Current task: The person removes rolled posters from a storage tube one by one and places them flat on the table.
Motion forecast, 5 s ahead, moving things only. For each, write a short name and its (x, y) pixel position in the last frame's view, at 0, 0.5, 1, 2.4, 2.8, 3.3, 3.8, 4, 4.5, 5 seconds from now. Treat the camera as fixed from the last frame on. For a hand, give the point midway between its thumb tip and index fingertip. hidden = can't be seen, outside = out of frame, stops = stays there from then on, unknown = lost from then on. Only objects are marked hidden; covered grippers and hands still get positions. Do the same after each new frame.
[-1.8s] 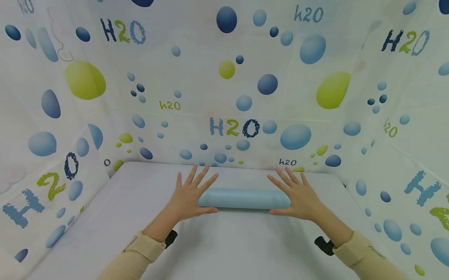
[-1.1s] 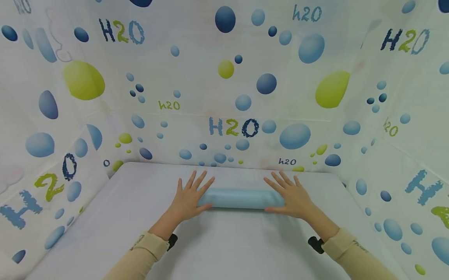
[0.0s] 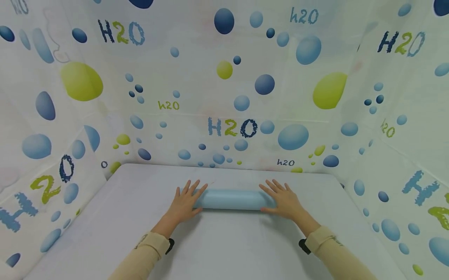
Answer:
light blue storage tube: (241, 199) (241, 199) (241, 199) (254, 210) (259, 214) (264, 218) stops
left hand: (199, 197) (196, 199) (193, 197) (206, 208) (210, 213) (214, 217) stops
right hand: (255, 198) (255, 201) (257, 201) (274, 212) (279, 217) (285, 221) (284, 221) (284, 221) (276, 220) (255, 219)

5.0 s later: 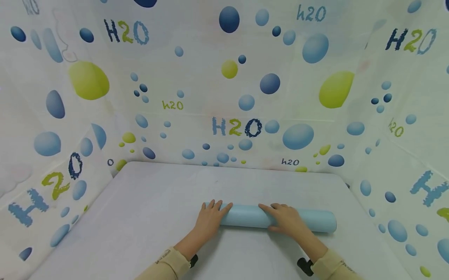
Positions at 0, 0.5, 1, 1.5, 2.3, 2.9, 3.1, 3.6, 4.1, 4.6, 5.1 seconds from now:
left hand: (218, 212) (219, 213) (219, 214) (209, 205) (196, 210) (196, 211) (196, 212) (196, 212) (191, 212) (182, 211) (176, 212)

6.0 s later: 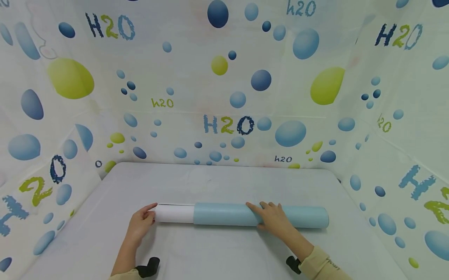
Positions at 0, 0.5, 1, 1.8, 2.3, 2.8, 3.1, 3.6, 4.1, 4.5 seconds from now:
light blue storage tube: (261, 215) (261, 215) (261, 215) (261, 215) (261, 215) (262, 216) (261, 216) (261, 216) (266, 217) (271, 219)
left hand: (149, 210) (146, 207) (175, 203) (190, 212) (189, 211) (189, 212) (186, 212) (183, 213) (182, 214) unknown
right hand: (247, 215) (247, 216) (247, 216) (247, 215) (247, 216) (247, 216) (247, 216) (247, 216) (251, 218) (256, 220)

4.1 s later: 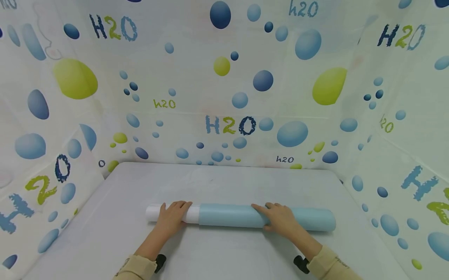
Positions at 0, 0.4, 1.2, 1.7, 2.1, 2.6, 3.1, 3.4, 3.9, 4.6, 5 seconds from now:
light blue storage tube: (267, 217) (273, 219) (285, 221) (292, 221) (293, 221) (288, 223) (296, 227) (302, 227) (313, 226) (317, 227) (318, 227)
right hand: (252, 218) (257, 220) (271, 220) (277, 220) (277, 221) (283, 223) (292, 226) (298, 228) (311, 229) (316, 229) (317, 228)

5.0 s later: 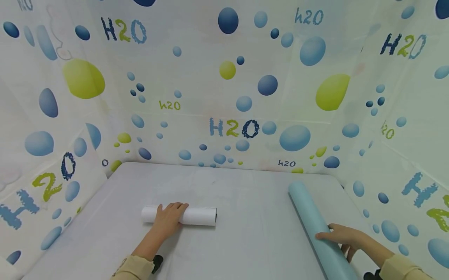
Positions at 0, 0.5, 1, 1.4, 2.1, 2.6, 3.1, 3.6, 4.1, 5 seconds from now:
white-backed printed poster: (179, 215) (182, 216) (195, 217) (206, 219) (219, 221) (225, 222) (227, 223) stops
left hand: (180, 215) (183, 215) (194, 216) (204, 218) (215, 220) (221, 219) (224, 218) (224, 214) (219, 214) (225, 219)
right hand: (318, 233) (313, 208) (270, 196) (245, 204) (226, 218) (224, 223) (225, 223) (226, 219) (230, 220) (238, 228)

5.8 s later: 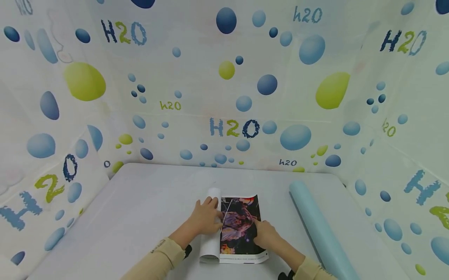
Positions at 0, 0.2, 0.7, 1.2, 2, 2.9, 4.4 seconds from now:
left hand: (217, 222) (215, 224) (205, 225) (191, 227) stops
right hand: (249, 230) (252, 231) (259, 234) (268, 235) (273, 237) (272, 237) unknown

